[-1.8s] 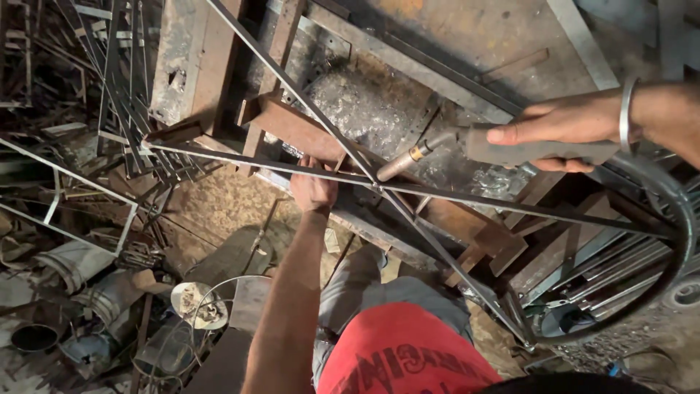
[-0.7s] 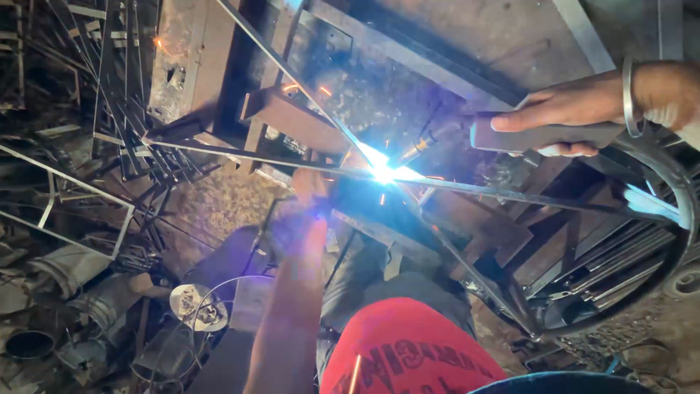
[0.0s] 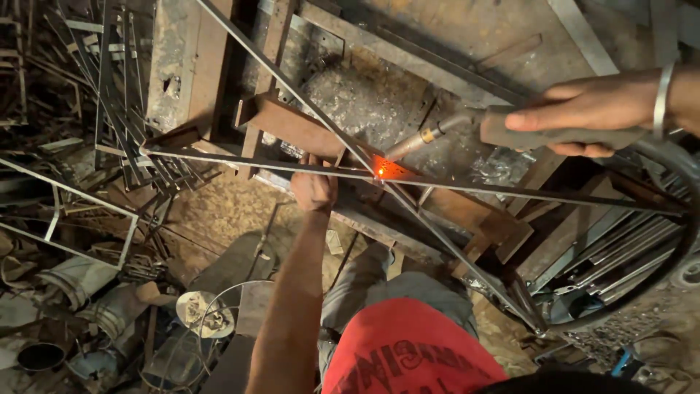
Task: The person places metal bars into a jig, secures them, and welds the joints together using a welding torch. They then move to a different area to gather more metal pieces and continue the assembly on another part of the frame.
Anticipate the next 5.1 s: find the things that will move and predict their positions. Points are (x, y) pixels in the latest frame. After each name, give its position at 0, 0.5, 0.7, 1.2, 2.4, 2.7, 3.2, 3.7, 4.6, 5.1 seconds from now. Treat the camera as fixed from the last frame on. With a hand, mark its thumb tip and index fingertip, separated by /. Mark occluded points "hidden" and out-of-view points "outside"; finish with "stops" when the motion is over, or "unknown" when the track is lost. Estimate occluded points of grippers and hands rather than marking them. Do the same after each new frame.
welding torch with black hose: (525, 130) (554, 164) (612, 274) hidden outside (617, 297) (537, 85) (506, 88) stops
left hand: (329, 163)/(321, 154) (331, 155)/(318, 149) (334, 151)/(322, 145) (343, 160)/(334, 152) (351, 200)/(345, 188) (350, 202)/(344, 188) (234, 225)/(263, 203) outside outside outside
right hand: (512, 133)/(577, 150) (580, 188)/(584, 209) (635, 294)/(637, 317) outside outside/(621, 377) (612, 331)/(629, 262) (507, 106)/(555, 75) (387, 265)/(421, 264) (349, 273)/(379, 264) (343, 283)/(371, 277)

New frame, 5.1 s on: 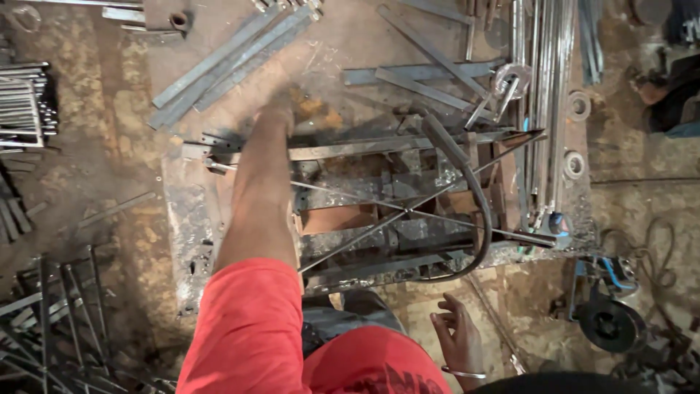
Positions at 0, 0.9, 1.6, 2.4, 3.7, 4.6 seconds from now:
short flat metal bar with a hole: (299, 115) (296, 132) (297, 115) hidden (173, 50) (369, 238)
left hand: (293, 109)/(293, 108) (286, 112)/(287, 111) (278, 127)/(279, 122) (230, 112)/(226, 112) (165, 108)/(174, 112) (383, 280)/(381, 263)
right hand: (434, 315)/(446, 296) (421, 304)/(431, 285) (412, 300)/(420, 280) (414, 312)/(419, 291) (400, 294)/(404, 275) (395, 264)/(387, 248)

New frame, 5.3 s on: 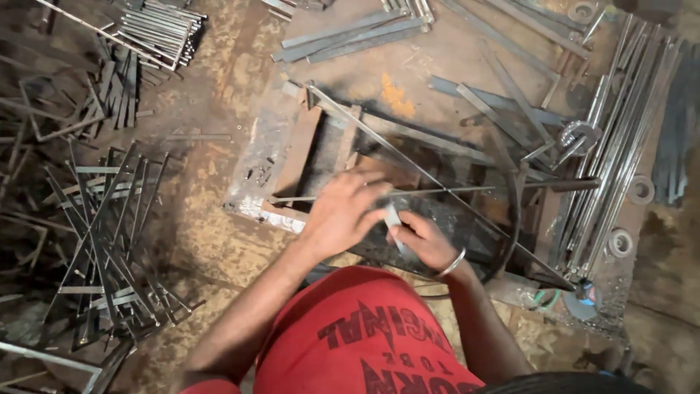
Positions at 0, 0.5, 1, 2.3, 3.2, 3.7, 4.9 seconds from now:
short flat metal bar with a hole: (395, 227) (332, 158) (352, 151) stops
left hand: (382, 214)/(380, 189) (333, 165)/(339, 173) (351, 164)/(351, 167) (349, 159)/(347, 157) (349, 161)/(348, 166) (350, 160)/(351, 165) (352, 157)/(351, 160)
right hand: (394, 230)/(392, 229) (418, 196)/(416, 192) (375, 222)/(373, 222) (395, 235)/(392, 233) (398, 238)/(393, 236) (391, 239)/(387, 238) (377, 235)/(374, 235)

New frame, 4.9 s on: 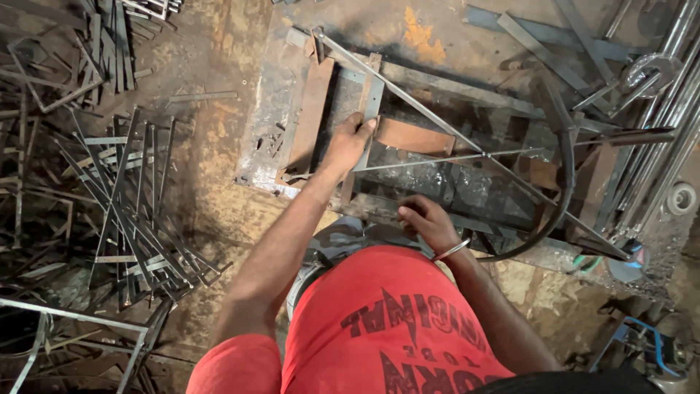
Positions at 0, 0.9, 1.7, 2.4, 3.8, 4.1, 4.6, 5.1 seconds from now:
left hand: (372, 121)/(371, 125) (373, 115)/(371, 118) (375, 113)/(372, 121) (375, 114)/(371, 124) (372, 112)/(369, 110) (373, 111)/(371, 117) stops
right hand: (403, 209)/(400, 208) (402, 210)/(399, 209) (406, 102)/(411, 95) (380, 80)/(381, 86) (371, 184)/(371, 166) (371, 183)/(371, 167) (381, 163)/(384, 152) (381, 80)/(388, 87)

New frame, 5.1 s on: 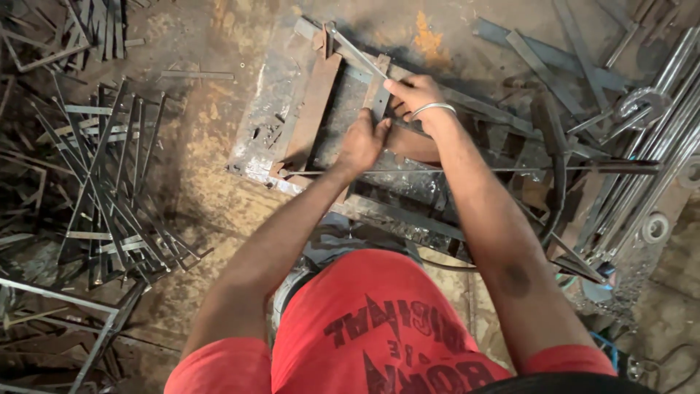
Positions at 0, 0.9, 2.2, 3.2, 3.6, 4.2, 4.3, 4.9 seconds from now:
welding torch with black hose: (548, 123) (548, 123) (548, 123) (548, 123) (548, 123) (548, 123) (548, 123) (558, 108)
right hand: (388, 84)/(393, 92) (386, 78)/(393, 94) (392, 78)/(393, 93) (388, 77)/(393, 94) (385, 77)/(391, 90) (389, 77)/(393, 92) (392, 74)/(393, 90) (543, 111)/(574, 95)

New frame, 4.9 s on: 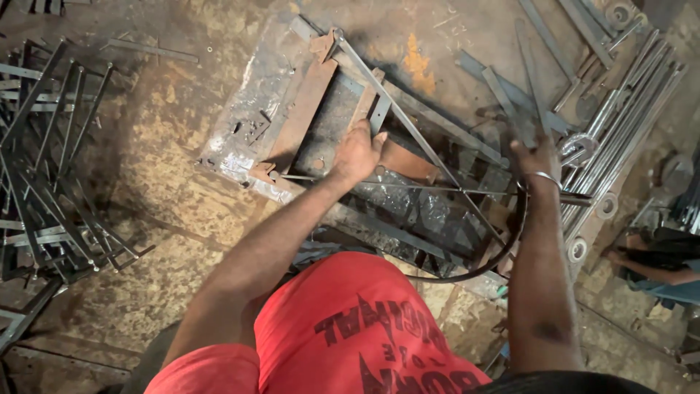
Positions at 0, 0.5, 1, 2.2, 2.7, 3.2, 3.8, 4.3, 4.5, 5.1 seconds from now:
welding torch with black hose: (523, 142) (524, 145) (459, 161) (441, 157) (459, 163) (450, 167) (449, 166) (515, 142) (508, 153) (513, 158)
right hand: (511, 143)/(535, 133) (528, 149)/(517, 155) (470, 174)/(461, 192) (448, 168)/(441, 179) (469, 177)/(458, 193) (458, 179)/(447, 188) (457, 178)/(447, 185) (503, 158)/(520, 148) (503, 165)/(526, 156) (364, 205)/(359, 204)

